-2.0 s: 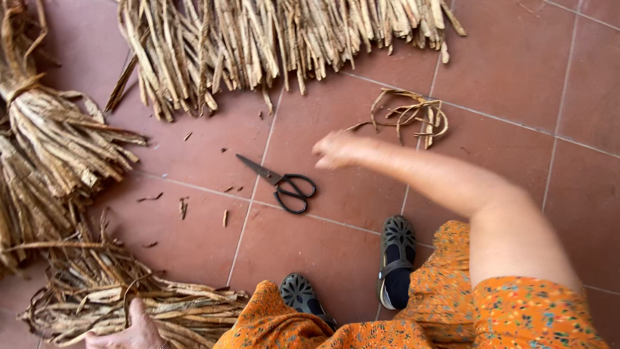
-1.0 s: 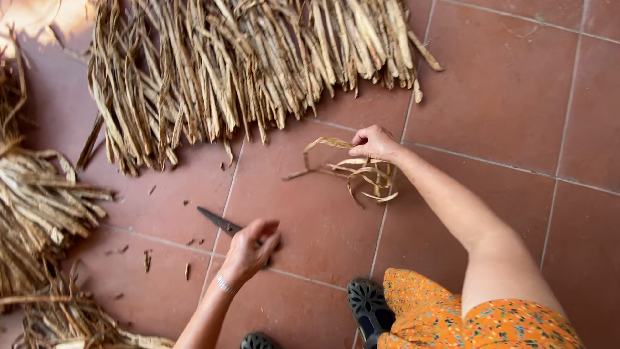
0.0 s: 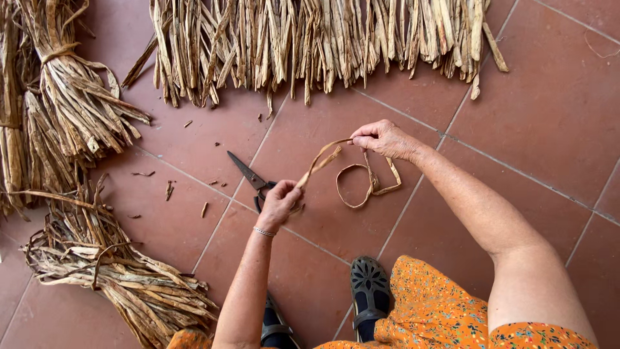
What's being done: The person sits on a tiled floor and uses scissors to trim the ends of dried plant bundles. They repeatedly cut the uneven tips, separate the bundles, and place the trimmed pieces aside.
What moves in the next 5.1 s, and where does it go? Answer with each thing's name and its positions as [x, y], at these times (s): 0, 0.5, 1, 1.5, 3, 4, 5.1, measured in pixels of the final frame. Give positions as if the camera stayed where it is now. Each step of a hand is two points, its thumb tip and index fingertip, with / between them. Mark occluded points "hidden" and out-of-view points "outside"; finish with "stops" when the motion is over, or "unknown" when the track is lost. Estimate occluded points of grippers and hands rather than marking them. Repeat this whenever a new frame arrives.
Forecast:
small bunch of curly pale strands: [351, 170] [358, 177] [351, 180] [341, 189] [353, 199] [320, 198] [313, 198]
left hand: [296, 189]/[298, 187] [318, 217]/[305, 210] [309, 173]/[300, 174] [317, 180]/[320, 184] [358, 207]/[355, 204] [298, 181]/[304, 182] [295, 178]/[302, 168]
right hand: [357, 141]/[353, 142] [379, 181]/[375, 174] [323, 179]/[335, 165] [325, 195]/[330, 194] [368, 165]/[368, 160] [337, 213]/[338, 198] [314, 197]/[322, 193]

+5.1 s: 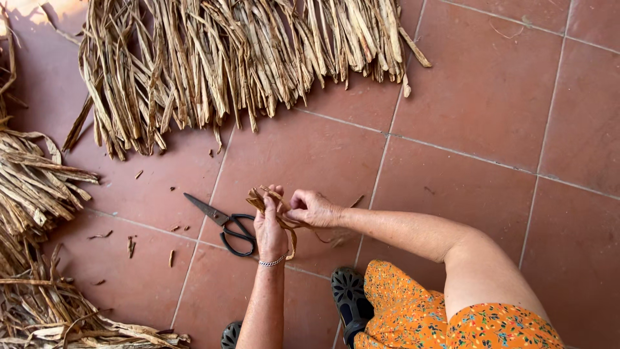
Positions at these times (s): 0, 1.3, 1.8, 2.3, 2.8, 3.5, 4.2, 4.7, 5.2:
small bunch of curly pale strands: [286, 215] [294, 203] [357, 215] [468, 136] [424, 155] [353, 140] stops
long curved dried strand: [67, 308] [67, 308] hidden hidden hidden hidden [98, 314] outside outside
left hand: [266, 199]/[272, 188] [232, 203]/[242, 213] [332, 196]/[336, 206] [323, 209]/[323, 203] [310, 232]/[311, 229] [106, 257]/[97, 253] [122, 319]/[108, 323] outside [10, 311]/[11, 310]
right hand: [289, 215]/[296, 210] [353, 187]/[355, 191] [339, 242]/[344, 195] [457, 149]/[464, 143] [401, 164]/[417, 149] [341, 149]/[339, 134] [229, 236]/[220, 226] [206, 262]/[204, 253] [167, 269]/[179, 276]

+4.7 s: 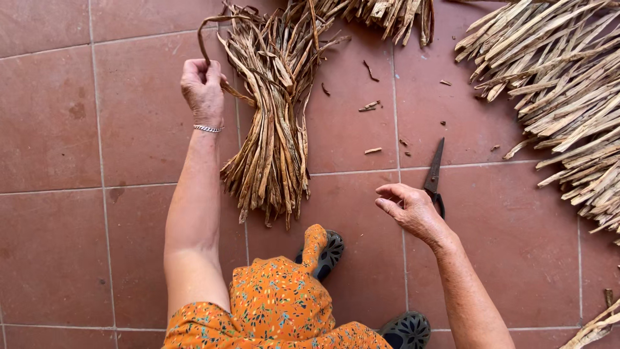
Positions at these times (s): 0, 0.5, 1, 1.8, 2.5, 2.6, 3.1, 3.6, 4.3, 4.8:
black scissors: [432, 181] [432, 181] [432, 181] [445, 203] [406, 213] [397, 208] [407, 195] [433, 207] [425, 203] [383, 205]
large bundle of dark dried stalks: [273, 111] [273, 111] [273, 111] [273, 111] [273, 111] [273, 111] [273, 111] [273, 111] [291, 114] [268, 136]
long curved dried strand: [208, 58] [351, 71] [426, 177] [322, 191] [328, 197] [326, 197] [329, 198] [340, 162] stops
left hand: [218, 62]/[215, 67] [346, 82]/[343, 79] [363, 135]/[363, 133] [356, 141]/[357, 145] [366, 149]/[367, 156] [367, 151]/[369, 157] [368, 153]/[370, 156] [328, 107]/[291, 64] [298, 138]/[271, 91] [259, 166]/[244, 130]
right hand: [378, 202]/[379, 191] [384, 184]/[364, 187] [453, 174]/[442, 169] [432, 229]/[452, 220] [417, 224]/[398, 202] [403, 221]/[389, 196] [409, 202]/[393, 198] [425, 211]/[425, 208] [417, 209]/[417, 206] [374, 211]/[382, 201]

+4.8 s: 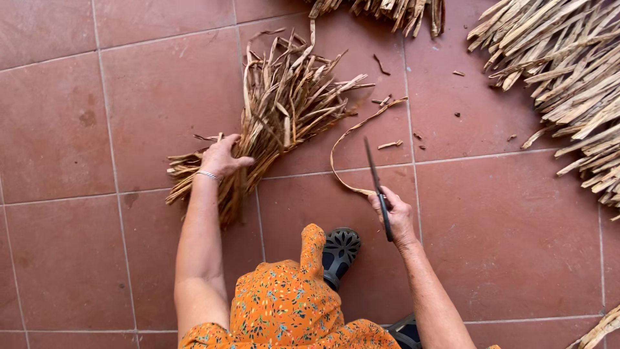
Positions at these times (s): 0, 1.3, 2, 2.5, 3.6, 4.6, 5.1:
black scissors: [380, 192] [382, 188] [362, 193] [362, 195] [418, 182] [365, 190] [378, 182]
thin dark dried strand: hidden [312, 142] [318, 151] [317, 161] [310, 161] hidden hidden
handful of brown dried stalks: hidden hidden hidden hidden [286, 123] [290, 137] [310, 157]
left hand: [255, 162]/[236, 128] [268, 134]/[254, 107] [322, 148]/[322, 148] [332, 155]/[329, 156] [302, 136]/[299, 120] [294, 147]/[297, 143] [314, 171]/[316, 159]
right hand: [371, 198]/[379, 188] [375, 192]/[377, 184] [370, 196]/[357, 193] [362, 199]/[353, 200] [420, 184]/[407, 179] [359, 206]/[369, 177] [366, 197]/[384, 169]

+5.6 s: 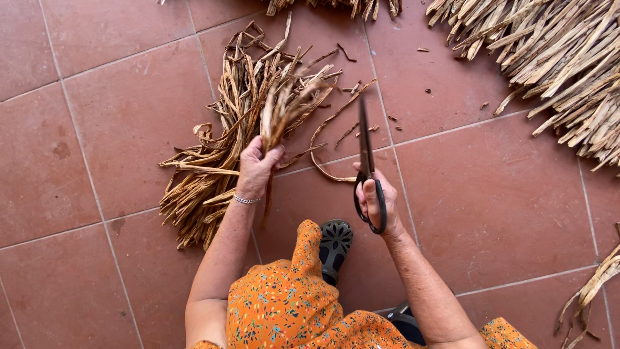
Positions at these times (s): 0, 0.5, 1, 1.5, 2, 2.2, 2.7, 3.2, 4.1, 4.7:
black scissors: [367, 167] [333, 182] [359, 175] [359, 167] [388, 163] [381, 168] [378, 169] [397, 163] [347, 172] [396, 165]
handful of brown dried stalks: [270, 138] [262, 137] [268, 141] [276, 155] [283, 162] [284, 163] [290, 171] [277, 157] [276, 165] [265, 148]
left hand: [280, 147]/[279, 143] [273, 146]/[271, 137] [275, 152]/[279, 144] [280, 170]/[285, 164] [287, 175]/[289, 162] [289, 175]/[289, 161] [295, 183]/[297, 171] [277, 165]/[282, 164] [268, 173]/[280, 178] [280, 164]/[274, 146]
right hand: [369, 184]/[357, 169] [355, 188]/[322, 182] [368, 182]/[346, 172] [383, 178]/[345, 163] [397, 178]/[374, 160] [389, 182]/[374, 161] [381, 179]/[371, 164] [408, 174]/[386, 161] [366, 173]/[330, 176] [396, 168]/[384, 168]

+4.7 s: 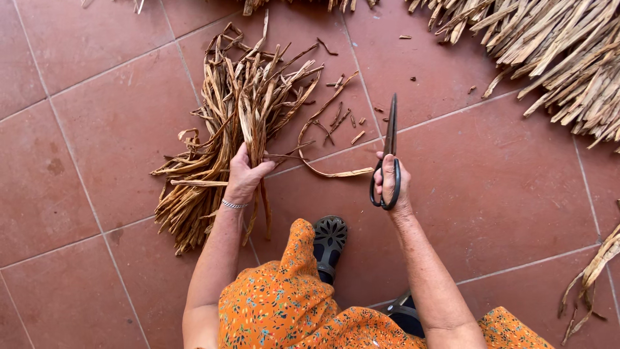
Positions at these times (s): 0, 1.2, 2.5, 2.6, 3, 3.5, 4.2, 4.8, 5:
black scissors: [389, 153] [377, 159] [344, 172] [342, 172] [362, 161] [401, 158] [407, 154] stops
long curved dried strand: [299, 143] [299, 143] [299, 143] [299, 143] [299, 143] [301, 155] [326, 115] [416, 116] [407, 115]
handful of brown dried stalks: [255, 147] [258, 139] [260, 142] [262, 142] [267, 144] [292, 140] [276, 88] [417, 152] [433, 147]
left hand: [271, 162]/[265, 144] [273, 132]/[273, 129] [270, 143]/[271, 140] [274, 147]/[276, 144] [279, 143]/[281, 143] [298, 134]/[288, 131] [292, 80]/[294, 84] [349, 184]/[360, 183] [376, 194]/[377, 182]
right hand: [389, 156]/[378, 157] [384, 169]/[368, 157] [366, 181]/[337, 177] [362, 180]/[334, 174] [367, 167]/[351, 168] [391, 173]/[408, 156] [364, 173]/[366, 181] [403, 138]/[394, 126] [409, 148]/[400, 132]

